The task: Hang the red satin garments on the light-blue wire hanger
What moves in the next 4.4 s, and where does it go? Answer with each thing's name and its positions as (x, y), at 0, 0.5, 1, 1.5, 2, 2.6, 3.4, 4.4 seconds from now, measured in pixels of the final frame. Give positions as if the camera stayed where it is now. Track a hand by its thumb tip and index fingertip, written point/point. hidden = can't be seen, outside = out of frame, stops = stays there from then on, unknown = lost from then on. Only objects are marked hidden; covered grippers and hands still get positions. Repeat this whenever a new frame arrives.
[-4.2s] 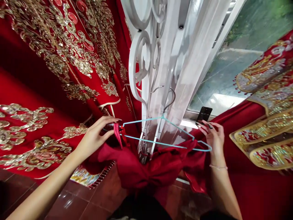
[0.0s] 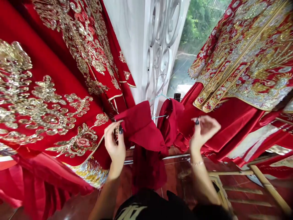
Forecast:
red satin dress: (150, 141) (150, 141) (163, 136) (159, 142) (157, 143) (158, 143) (163, 154) (160, 172)
light-blue wire hanger: (160, 104) (160, 104) (160, 104) (161, 105) (159, 104) (162, 106) (168, 107) (162, 110)
left hand: (122, 133)/(123, 125) (152, 183)/(162, 175) (161, 123)/(163, 108) (137, 114)/(135, 96) unknown

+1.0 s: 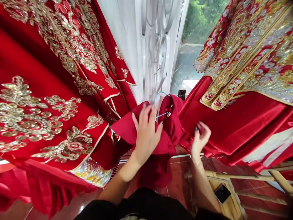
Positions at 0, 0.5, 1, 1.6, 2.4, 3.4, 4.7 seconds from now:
red satin dress: (158, 142) (158, 144) (156, 145) (156, 146) (161, 159) (159, 177) (158, 175)
light-blue wire hanger: (162, 103) (160, 103) (158, 102) (161, 105) (166, 107) (158, 110) (158, 110)
left hand: (159, 124)/(160, 107) (133, 114)/(131, 94) unknown
right hand: (187, 130)/(188, 120) (183, 113)/(178, 104) (183, 113)/(181, 104) (193, 109)/(190, 108) (200, 134)/(202, 134) (186, 158)/(189, 157) (175, 162)/(178, 158)

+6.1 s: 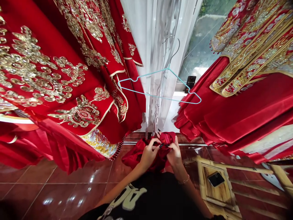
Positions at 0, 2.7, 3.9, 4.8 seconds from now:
red satin dress: (153, 153) (166, 152) (157, 140) (154, 137)
light-blue wire hanger: (164, 84) (164, 84) (160, 81) (174, 83)
left hand: (160, 145)/(159, 144) (126, 136)/(129, 132) (128, 140)/(127, 137) (136, 68)/(139, 74)

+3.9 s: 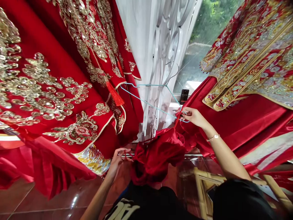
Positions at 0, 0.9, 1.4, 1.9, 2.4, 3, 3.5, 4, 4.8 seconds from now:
red satin dress: (157, 154) (153, 151) (155, 153) (156, 153) (162, 154) (159, 152) (158, 153) (154, 147) (157, 145)
light-blue wire hanger: (160, 99) (172, 100) (167, 102) stops
left hand: (126, 155)/(124, 150) (137, 85)/(140, 90) (136, 116)/(138, 116) (133, 145)/(131, 141) (140, 137)/(134, 140) (135, 139)/(130, 140) (123, 123)/(122, 124) (127, 98)/(120, 93) (134, 104)/(142, 101)
right hand: (181, 116)/(179, 114) (196, 102)/(206, 108) (193, 107)/(194, 109) (202, 117)/(205, 112) unknown

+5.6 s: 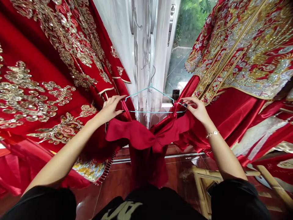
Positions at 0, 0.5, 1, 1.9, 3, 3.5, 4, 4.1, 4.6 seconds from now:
red satin dress: (149, 142) (145, 147) (143, 144) (149, 141) (149, 140) (145, 132) (145, 132) (145, 132) (145, 135)
left hand: (123, 110)/(126, 97) (117, 130)/(120, 126) (111, 129)/(104, 130) (136, 104)/(136, 96) (132, 99)/(140, 90) unknown
right hand: (186, 106)/(182, 100) (161, 106)/(162, 93) (169, 98)/(163, 97) (174, 107)/(172, 99) (160, 83)/(161, 82) unknown

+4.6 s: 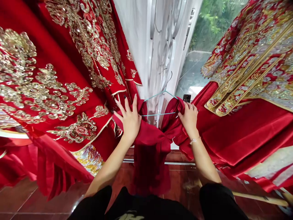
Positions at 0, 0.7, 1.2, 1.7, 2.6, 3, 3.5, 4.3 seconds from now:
red satin dress: (153, 141) (152, 141) (155, 141) (154, 142) (153, 142) (154, 139) (154, 143) (159, 169)
light-blue wire hanger: (161, 103) (161, 102) (162, 103) (162, 103) (160, 105) (161, 106) (162, 106) (171, 102)
left hand: (137, 116)/(135, 97) (133, 112)/(138, 99) (133, 112)/(136, 99) (132, 112)/(136, 99) (129, 110)/(134, 104) (124, 99)/(129, 95) (115, 106)/(121, 99) (121, 152)/(129, 152)
right hand: (180, 113)/(182, 102) (182, 111)/(184, 105) (183, 116)/(184, 105) (184, 116)/(185, 103) (189, 116)/(189, 110) (193, 114)/(193, 115) (202, 119)/(208, 120) (188, 153)/(192, 156)

